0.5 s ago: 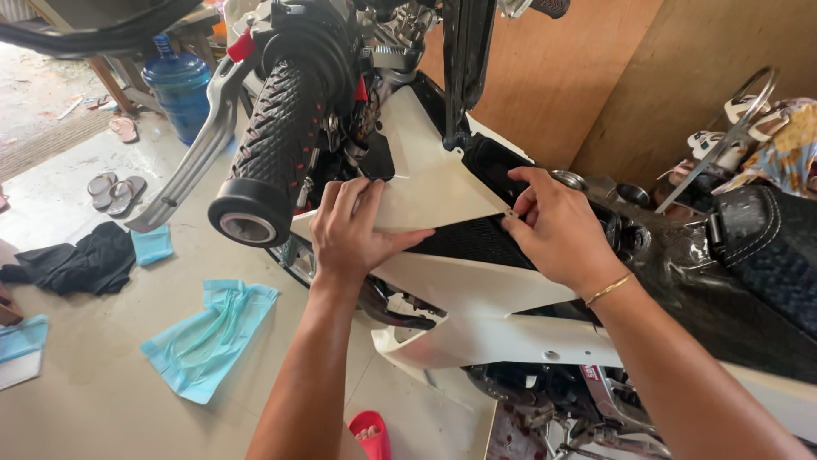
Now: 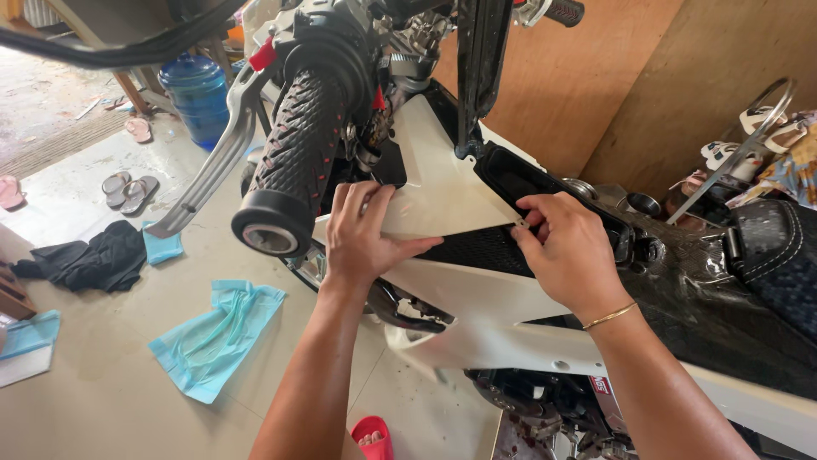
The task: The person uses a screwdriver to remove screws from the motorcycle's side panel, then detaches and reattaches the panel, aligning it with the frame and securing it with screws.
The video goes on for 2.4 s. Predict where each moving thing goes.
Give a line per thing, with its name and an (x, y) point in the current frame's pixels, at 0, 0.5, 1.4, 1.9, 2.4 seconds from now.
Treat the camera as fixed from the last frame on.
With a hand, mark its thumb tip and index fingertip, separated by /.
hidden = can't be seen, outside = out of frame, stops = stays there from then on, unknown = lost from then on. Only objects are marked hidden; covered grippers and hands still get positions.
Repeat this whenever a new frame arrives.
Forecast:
white motorcycle side panel: (431, 208) (427, 208) (421, 200) (424, 197) (424, 189)
left hand: (437, 237)/(390, 191) (428, 237)/(377, 193) (547, 314)/(442, 300) (539, 307)/(435, 300) (539, 291)/(444, 295)
right hand: (515, 232)/(520, 206) (594, 259)/(603, 236) (596, 317)/(619, 256) (599, 311)/(624, 255) (598, 306)/(623, 251)

